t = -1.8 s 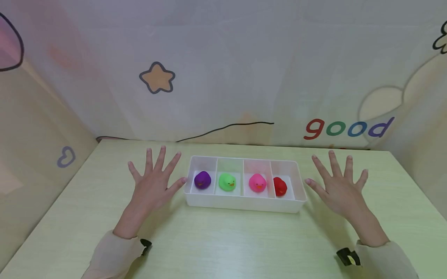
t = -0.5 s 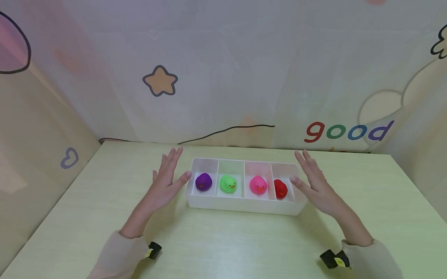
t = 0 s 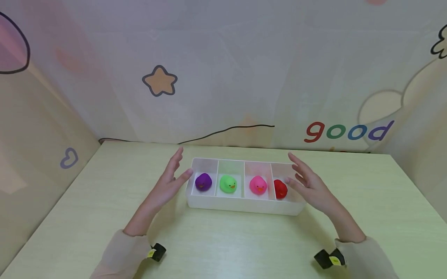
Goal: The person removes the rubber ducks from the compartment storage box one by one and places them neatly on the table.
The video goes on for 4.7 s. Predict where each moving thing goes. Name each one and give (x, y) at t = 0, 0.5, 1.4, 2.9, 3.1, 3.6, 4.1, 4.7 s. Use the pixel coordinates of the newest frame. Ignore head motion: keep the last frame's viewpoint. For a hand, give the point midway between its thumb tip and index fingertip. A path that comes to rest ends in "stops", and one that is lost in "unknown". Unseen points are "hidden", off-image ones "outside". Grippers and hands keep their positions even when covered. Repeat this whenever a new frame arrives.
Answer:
red rubber duck: (280, 189) (280, 189) (280, 189) (305, 156) (305, 156) (302, 161) stops
left hand: (191, 157) (196, 162) (198, 172) stops
right hand: (284, 165) (276, 175) (274, 187) (304, 150) (303, 150) (302, 155) (303, 158) (303, 154)

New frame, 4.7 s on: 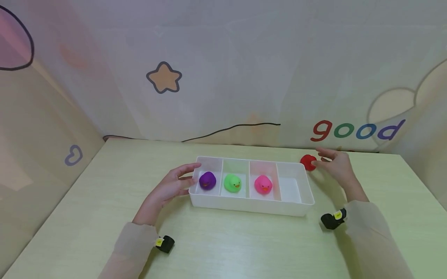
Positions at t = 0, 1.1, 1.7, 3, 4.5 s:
pink rubber duck: (263, 184) (263, 184) (263, 184) (258, 185) (291, 164)
right hand: (310, 153) (287, 162) (270, 172) (258, 187) (292, 162)

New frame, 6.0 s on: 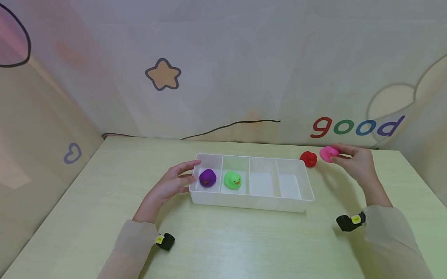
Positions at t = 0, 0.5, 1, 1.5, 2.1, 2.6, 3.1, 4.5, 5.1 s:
right hand: (326, 149) (326, 151) (326, 154) (326, 157) (326, 155) (320, 149) (306, 152) (243, 171) (233, 176)

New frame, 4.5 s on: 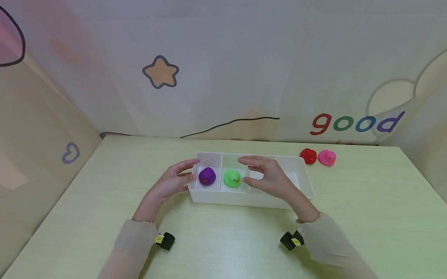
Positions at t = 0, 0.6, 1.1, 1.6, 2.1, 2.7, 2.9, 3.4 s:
green rubber duck: (232, 178) (232, 178) (229, 180) (228, 179) (234, 174) (250, 164) (260, 161) hidden
right hand: (243, 169) (233, 175) (238, 179) (234, 176) (235, 171) (255, 162) (264, 160) unknown

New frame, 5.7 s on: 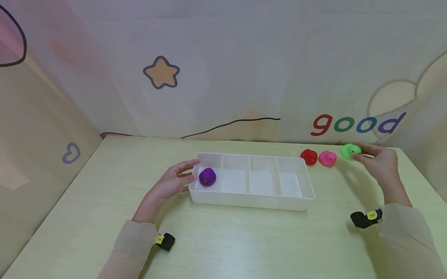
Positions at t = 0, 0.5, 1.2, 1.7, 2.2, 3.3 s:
green rubber duck: (351, 152) (350, 157) (348, 161) stops

